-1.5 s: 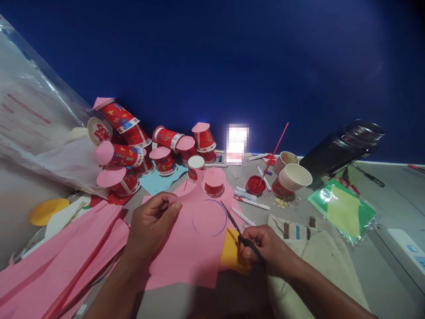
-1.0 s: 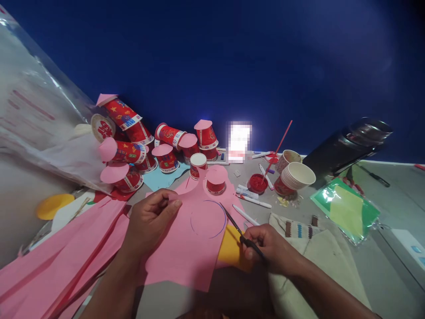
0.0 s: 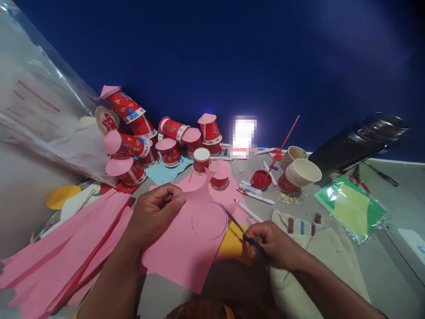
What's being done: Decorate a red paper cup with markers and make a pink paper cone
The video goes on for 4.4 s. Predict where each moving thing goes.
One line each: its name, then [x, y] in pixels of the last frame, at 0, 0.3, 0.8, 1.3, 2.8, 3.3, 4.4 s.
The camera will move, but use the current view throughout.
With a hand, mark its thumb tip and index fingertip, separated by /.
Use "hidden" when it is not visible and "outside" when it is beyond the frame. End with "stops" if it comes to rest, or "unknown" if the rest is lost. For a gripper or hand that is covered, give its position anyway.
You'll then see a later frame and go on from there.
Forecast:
black-handled scissors: [244, 234] [244, 235] [244, 237] [246, 228] [272, 217] [246, 234] [245, 231]
pink paper sheet with a drawn circle: [187, 236] [185, 239] [184, 241] [189, 243] [217, 230] [193, 211] [193, 215]
right hand: [241, 253]/[253, 253] [243, 255]/[254, 256] [240, 259]/[255, 255] [246, 249]/[245, 246] [254, 235]/[252, 219] [256, 260]/[244, 258] [246, 253]/[246, 253]

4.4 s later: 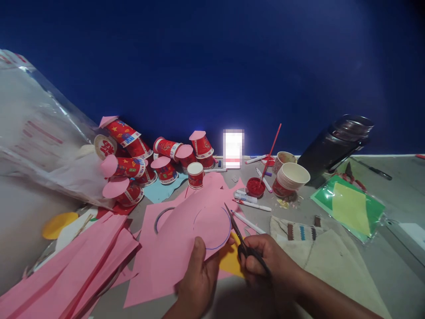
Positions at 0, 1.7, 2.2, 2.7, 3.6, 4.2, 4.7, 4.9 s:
black-handled scissors: [242, 242] [242, 244] [242, 246] [241, 249] [241, 249] stops
pink paper sheet with a drawn circle: [189, 230] hidden hidden [192, 221] [192, 221] [191, 222] [189, 224] [188, 225]
right hand: [241, 264]/[245, 266] [241, 274]/[250, 269] [243, 276]/[250, 271] [242, 277]/[249, 273] [240, 278]/[250, 275] [240, 279]/[251, 275] [242, 283]/[251, 276] [243, 283]/[250, 276]

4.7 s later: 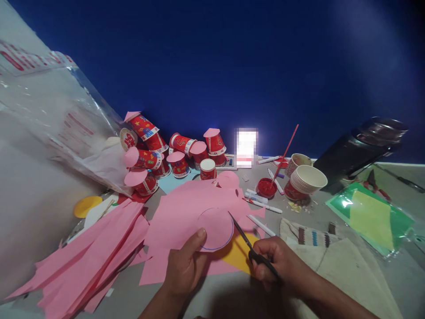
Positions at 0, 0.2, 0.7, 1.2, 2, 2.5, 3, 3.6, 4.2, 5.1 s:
black-handled scissors: [251, 248] [251, 248] [251, 250] [251, 251] [250, 253] [251, 255] [251, 257] [251, 258] [251, 259] [252, 262]
red paper cup with a pink cone top: [228, 181] [228, 181] [228, 181] [228, 181] [233, 186] [235, 187] [239, 192] [253, 203] stops
left hand: [206, 232]/[206, 227] [207, 229]/[201, 223] [210, 229]/[203, 225] [204, 227]/[200, 217] [208, 230]/[202, 219] [202, 229]/[198, 218] [200, 231]/[198, 231] [201, 235]/[199, 226] [202, 238]/[198, 233] [201, 235]/[203, 235]
right hand: [251, 276]/[259, 272] [252, 276]/[258, 273] [254, 277]/[258, 275] [256, 281]/[258, 278] [250, 285]/[259, 277] [250, 287]/[260, 280] [249, 290]/[260, 282] [250, 290]/[260, 285] [250, 290]/[261, 285] [256, 289]/[264, 288]

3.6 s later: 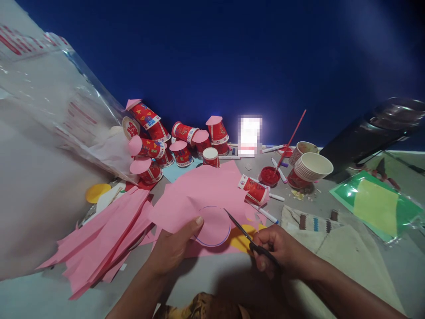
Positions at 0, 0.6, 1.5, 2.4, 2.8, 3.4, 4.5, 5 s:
black-handled scissors: [251, 240] [252, 241] [253, 244] [253, 247] [254, 248] stops
pink paper sheet with a drawn circle: [201, 202] [204, 203] [206, 206] [208, 210] [210, 211] [213, 210] [217, 211] [219, 211]
left hand: [204, 218]/[201, 210] [205, 221]/[201, 217] [203, 219]/[206, 219] [210, 223]/[207, 225] [214, 227]/[211, 227] [211, 226]/[216, 221] [217, 230]/[220, 210] [218, 233]/[221, 217]
right hand: [249, 267]/[260, 263] [250, 267]/[260, 264] [255, 267]/[263, 266] [257, 271]/[267, 268] [256, 273]/[268, 268] [259, 271]/[264, 271] [260, 277]/[269, 274] [259, 280]/[267, 277]

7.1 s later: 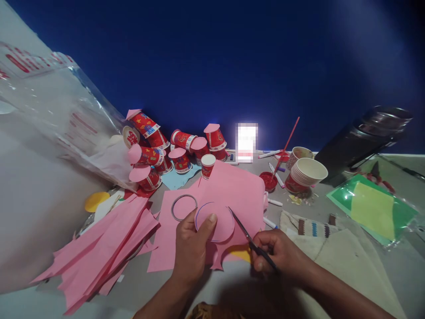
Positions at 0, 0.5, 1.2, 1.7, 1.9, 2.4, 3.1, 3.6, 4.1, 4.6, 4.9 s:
black-handled scissors: [250, 240] [251, 241] [251, 242] [252, 243] [252, 241] [253, 242] [254, 242] [255, 242] [257, 243] stops
pink paper sheet with a drawn circle: [231, 202] [233, 203] [234, 204] [236, 206] [237, 206] [238, 207] [240, 208] [240, 209] [241, 211] [241, 214] [241, 216]
red paper cup with a pink cone top: [266, 200] [266, 200] [266, 200] [266, 200] [266, 200] [266, 200] [266, 200] [266, 200] [266, 200] [266, 200] [253, 191]
left hand: [218, 211]/[217, 213] [218, 209]/[218, 215] [218, 210]/[217, 213] [220, 213]/[221, 215] [220, 213]/[218, 216] [221, 214]/[219, 219] [223, 216]/[222, 219] [222, 217]/[219, 222] [223, 218]/[219, 225] [226, 224]/[222, 226] [226, 226]/[223, 226]
right hand: [247, 268]/[257, 265] [248, 269]/[258, 265] [251, 270]/[260, 267] [251, 269]/[260, 265] [251, 269]/[261, 266] [252, 268]/[262, 265] [252, 268]/[263, 264] [255, 270]/[264, 265] [257, 270]/[268, 264] [260, 275]/[270, 263] [259, 275]/[271, 264]

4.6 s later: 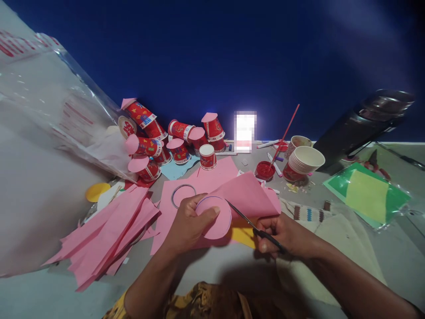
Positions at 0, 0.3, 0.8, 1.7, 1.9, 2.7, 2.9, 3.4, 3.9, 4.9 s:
black-handled scissors: [254, 228] [254, 229] [256, 230] [258, 231] [258, 232] [259, 235] [259, 236] [258, 239] [256, 234] [253, 235]
pink paper sheet with a drawn circle: [237, 200] [237, 202] [238, 206] [240, 208] stops
red paper cup with a pink cone top: [260, 181] [250, 178] [248, 182] stops
left hand: [222, 209]/[219, 211] [223, 211]/[221, 212] [223, 216]/[223, 216] [227, 219]/[224, 221] [227, 220]/[226, 221] [227, 230]/[232, 227] [226, 233]/[235, 229] [226, 238]/[238, 232] [223, 219]/[219, 229] [222, 213]/[223, 222]
right hand: [255, 253]/[265, 244] [254, 253]/[266, 245] [257, 256]/[266, 239] [259, 259]/[268, 241] [260, 260]/[267, 242] [261, 263]/[268, 244] [261, 266]/[262, 243] [261, 269]/[259, 249] [258, 261]/[255, 245] [259, 264]/[265, 257]

